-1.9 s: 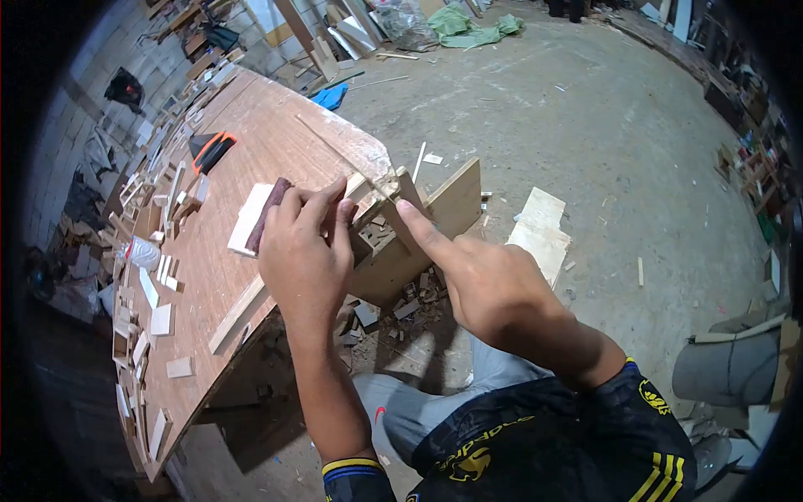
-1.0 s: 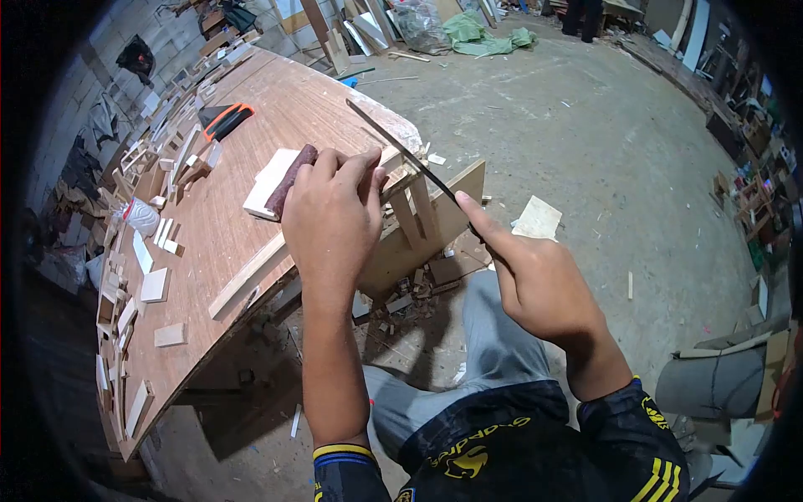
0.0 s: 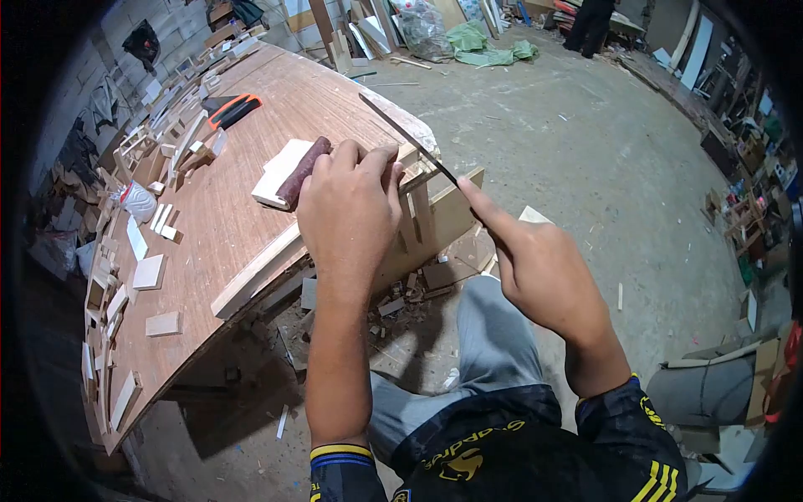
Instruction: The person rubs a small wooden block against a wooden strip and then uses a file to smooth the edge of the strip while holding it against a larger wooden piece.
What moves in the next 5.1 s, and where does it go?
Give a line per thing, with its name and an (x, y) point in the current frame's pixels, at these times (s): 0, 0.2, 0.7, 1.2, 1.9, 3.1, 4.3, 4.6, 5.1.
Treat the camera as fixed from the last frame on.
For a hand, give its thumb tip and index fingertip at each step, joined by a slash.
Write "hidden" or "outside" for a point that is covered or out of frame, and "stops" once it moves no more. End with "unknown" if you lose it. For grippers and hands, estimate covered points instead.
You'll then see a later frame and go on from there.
thin dark metal file blade: (424, 152) (410, 138) (422, 149) (421, 147) (394, 128) (398, 133) (400, 136) (414, 142) (403, 132)
right hand: (501, 238)/(461, 176) (490, 221)/(449, 164) (506, 222)/(464, 167) (506, 212)/(463, 166) (486, 197)/(441, 149) (480, 201)/(444, 153) (487, 211)/(447, 159) (508, 209)/(467, 159) (497, 211)/(455, 153)

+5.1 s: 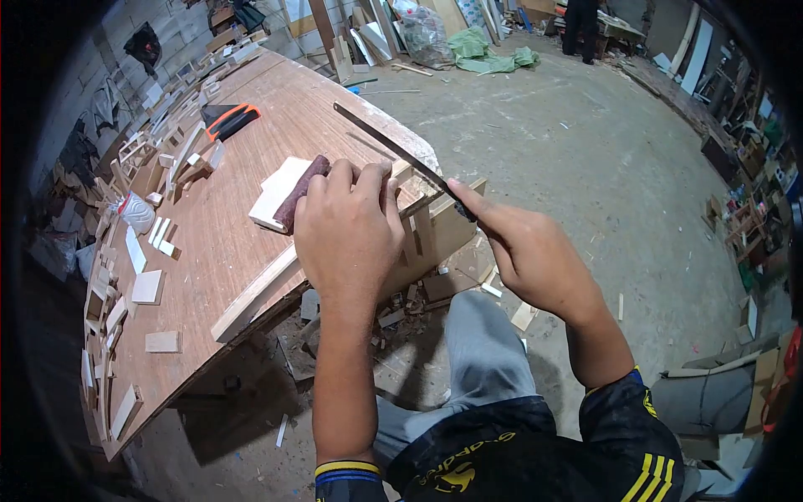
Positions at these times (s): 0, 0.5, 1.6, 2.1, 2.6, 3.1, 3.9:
thin dark metal file blade: (404, 154) (405, 155) (395, 148) (379, 142) (392, 149) (398, 153) (398, 149)
long pale wooden strip: (287, 260) (287, 260) (290, 259) (287, 260) (289, 260) (286, 262) (268, 259)
left hand: (389, 183)/(379, 173) (387, 184)/(378, 173) (388, 185)/(378, 174) (390, 184)/(380, 173) (389, 184)/(378, 175) (385, 179)/(375, 171) (374, 171)/(361, 168)
right hand: (500, 237)/(458, 177) (487, 232)/(447, 178) (466, 213)/(432, 170) (450, 194)/(418, 155) (457, 207)/(427, 167) (473, 211)/(438, 173) (468, 214)/(441, 177)

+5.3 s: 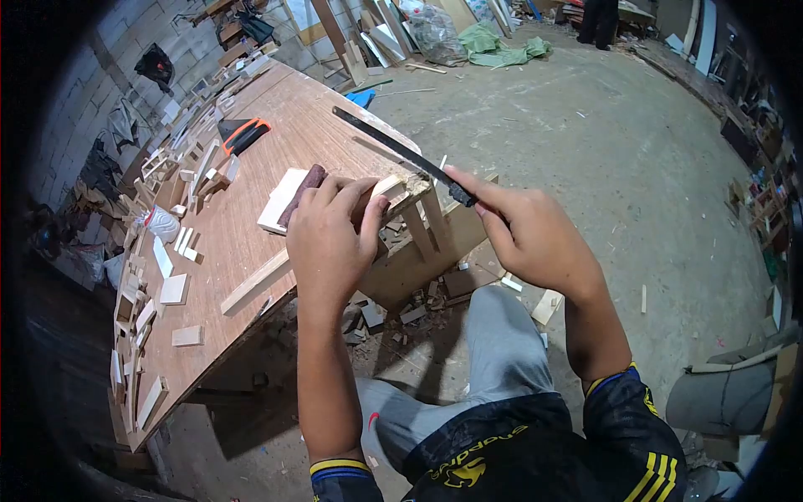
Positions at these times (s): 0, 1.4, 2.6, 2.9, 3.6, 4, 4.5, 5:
thin dark metal file blade: (404, 152) (382, 167) (381, 163) (380, 163) (378, 161) (376, 158) (382, 163) (391, 169)
long pale wooden strip: (280, 264) (286, 258) stops
right hand: (485, 209)/(456, 168) (458, 218)/(430, 177) (454, 219)/(422, 179) (445, 217)/(429, 185) (441, 217)/(416, 178) (441, 209)/(419, 176) (452, 208)/(418, 177) (476, 209)/(432, 171)

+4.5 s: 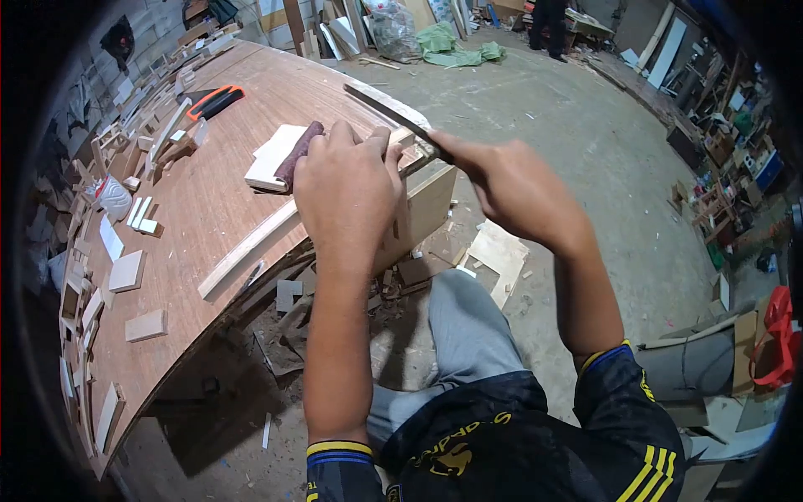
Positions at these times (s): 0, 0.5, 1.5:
right hand: (469, 169)/(437, 137) (492, 170)/(455, 133) (476, 170)/(443, 140)

